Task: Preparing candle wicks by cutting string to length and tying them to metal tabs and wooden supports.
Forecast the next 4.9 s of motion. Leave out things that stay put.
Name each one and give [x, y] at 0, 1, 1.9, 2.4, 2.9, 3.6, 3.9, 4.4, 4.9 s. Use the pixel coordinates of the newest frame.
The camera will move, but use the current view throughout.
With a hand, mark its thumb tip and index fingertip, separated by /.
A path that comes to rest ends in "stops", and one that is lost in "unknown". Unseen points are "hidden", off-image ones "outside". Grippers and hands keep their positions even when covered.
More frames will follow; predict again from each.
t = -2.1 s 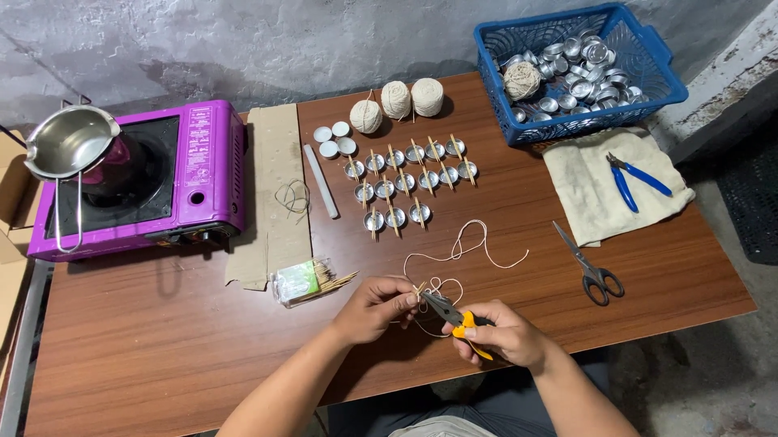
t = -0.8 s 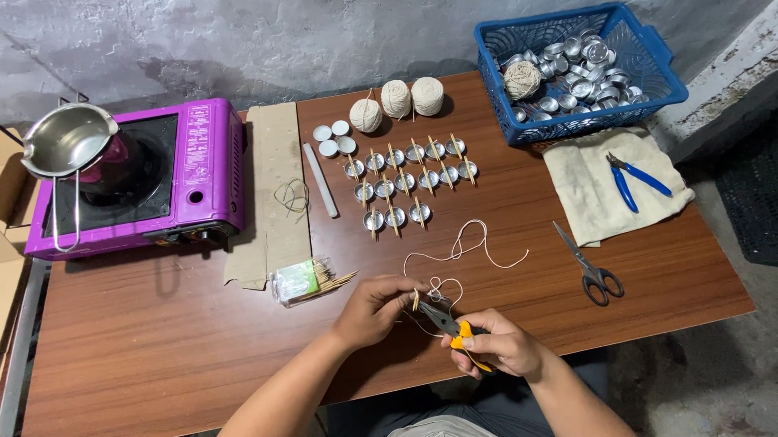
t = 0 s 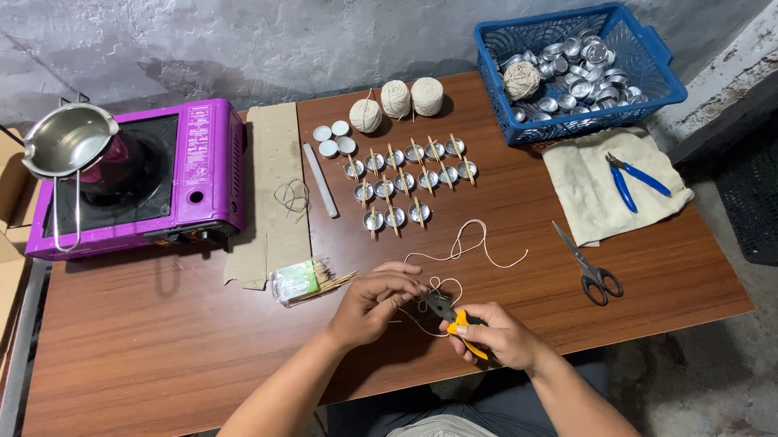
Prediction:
yellow-handled needle-nose pliers: [456, 319] [457, 326] [448, 323] [470, 293] [506, 258] [502, 253] [508, 259] stops
wooden toothpick: hidden [418, 291] [390, 373] [390, 373] [390, 373] [400, 319] [404, 298] [409, 266] [399, 273]
wooden toothpick: hidden [422, 290] [434, 316] [434, 316] [434, 316] [434, 316] [434, 316] [444, 313] [405, 268]
left hand: [412, 295]/[421, 292] [416, 292]/[423, 288] [392, 271]/[409, 281] [389, 271]/[401, 273] [409, 322]/[413, 304] [396, 389]/[401, 383] [379, 327]/[385, 324] [409, 274]/[415, 264] [410, 274]/[414, 263]
right hand: [456, 329]/[444, 333] [463, 340]/[445, 342] [450, 334]/[436, 337] [471, 306]/[454, 301] [510, 269]/[512, 248] [503, 268]/[505, 238] [453, 313]/[450, 296] [464, 305]/[458, 299] [415, 264]/[407, 246]

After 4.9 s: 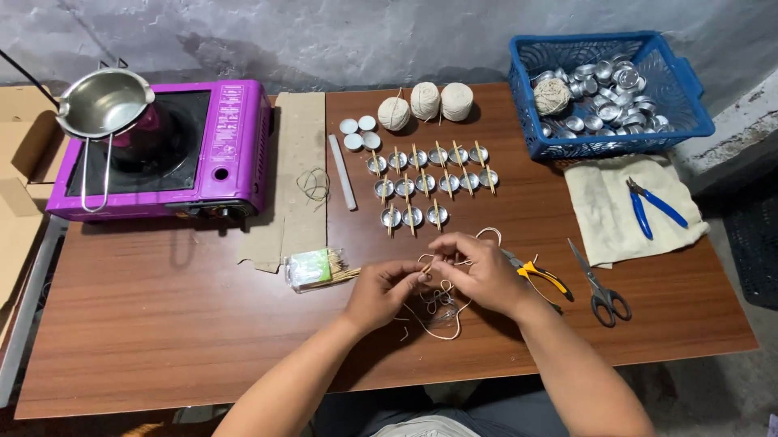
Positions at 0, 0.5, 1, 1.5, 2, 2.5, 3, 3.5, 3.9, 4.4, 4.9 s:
wooden toothpick: [423, 272] [403, 246] [404, 248] [399, 247] [401, 245] [400, 250] [395, 243] [397, 246] [392, 248] [392, 248] [419, 261]
wooden toothpick: [428, 268] [407, 246] [408, 248] [401, 247] [403, 245] [403, 250] [399, 245] [400, 246] [398, 248] [398, 247] [422, 261]
short piece of white wick string: [405, 334] [405, 334] [405, 334] [405, 334] [405, 334] [405, 334] [405, 334] [405, 334] [402, 333] [415, 290] [427, 250]
left hand: [428, 275]/[432, 265] [402, 251]/[405, 242] [405, 252]/[407, 242] [398, 245]/[405, 242] [401, 250]/[402, 239] [401, 254]/[402, 245] [399, 250]/[401, 248] [396, 250]/[399, 247] [399, 257]/[402, 251] [401, 252]/[401, 246] [421, 270]/[417, 264]
right hand: [435, 266]/[429, 247] [489, 247]/[488, 236] [482, 238]/[485, 238] [471, 239]/[473, 237] [465, 248]/[462, 245] [461, 246]/[451, 242] [463, 246]/[457, 239] [475, 234]/[468, 225] [409, 335]/[405, 335] [417, 276]/[413, 273] [426, 253]/[423, 245]

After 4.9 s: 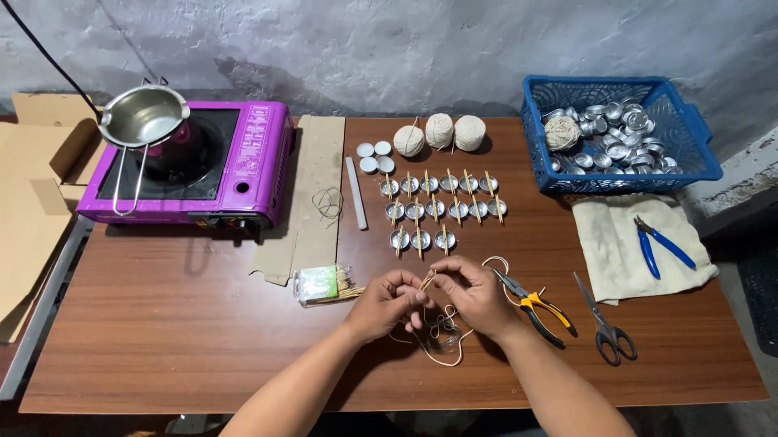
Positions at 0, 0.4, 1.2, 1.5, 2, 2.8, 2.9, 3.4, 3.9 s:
wooden toothpick: [424, 283] [423, 289] [431, 300] [427, 286] stops
wooden toothpick: [428, 284] [427, 289] [433, 301] [429, 287] stops
short piece of white wick string: [433, 273] [428, 287] [426, 296] [425, 300] [425, 298] hidden hidden hidden hidden
left hand: [426, 293]/[423, 286] [427, 296]/[424, 292] [431, 304]/[426, 301] [424, 294]/[430, 287] [421, 291]/[426, 296] [425, 294]/[430, 296] [431, 298]/[434, 301] [427, 301]/[432, 304] [431, 300]/[435, 294]
right hand: [432, 276]/[429, 268] [432, 286]/[427, 278] [437, 297]/[429, 295] [444, 287]/[432, 283] [432, 290]/[428, 258] [438, 282]/[430, 276] [435, 283]/[428, 277] [430, 291]/[425, 283] [431, 291]/[419, 278]

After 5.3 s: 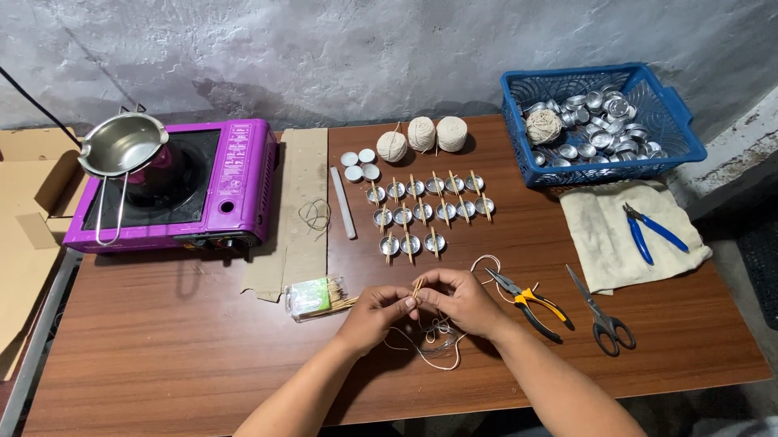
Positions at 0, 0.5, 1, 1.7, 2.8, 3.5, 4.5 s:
right hand: [414, 294]/[409, 288] [419, 290]/[411, 292] [413, 286]/[407, 289] [463, 278]/[463, 274] [458, 274]/[463, 273] [431, 278]/[426, 270] [428, 290]/[424, 274]

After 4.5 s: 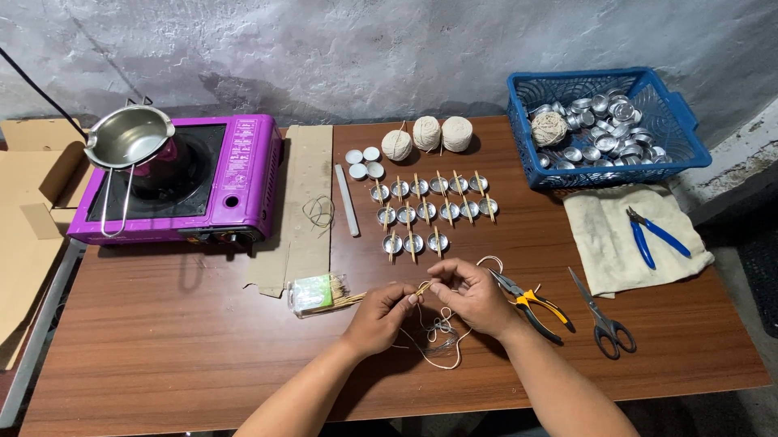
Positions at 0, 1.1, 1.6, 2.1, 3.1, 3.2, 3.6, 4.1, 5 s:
right hand: [431, 288]/[428, 272] [431, 302]/[424, 287] [421, 294]/[417, 288] [422, 298]/[418, 294] [422, 296]/[417, 295] [424, 295]/[418, 295] [421, 291]/[411, 291] [419, 298]/[413, 299] [419, 292]/[413, 298]

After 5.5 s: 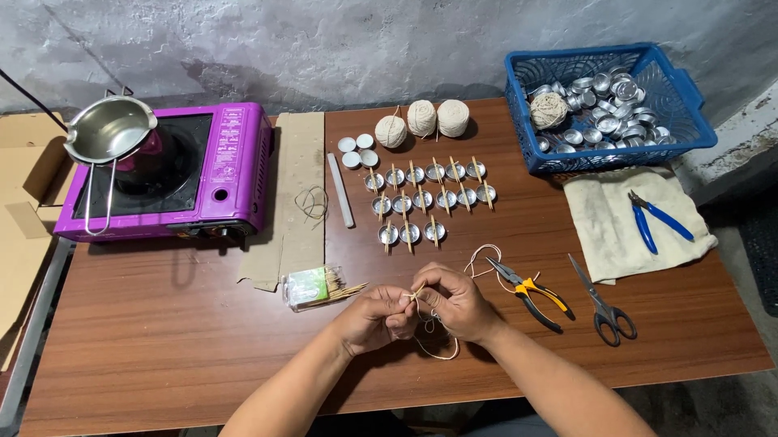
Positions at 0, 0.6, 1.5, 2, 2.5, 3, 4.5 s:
left hand: [410, 297]/[409, 313] [411, 289]/[414, 298] [421, 288]/[425, 289] stops
right hand: [415, 290]/[410, 293] [415, 279]/[412, 281] [422, 273]/[420, 277] [423, 274]/[420, 277] [417, 278]/[410, 282] [416, 282]/[415, 286] [419, 275]/[416, 279]

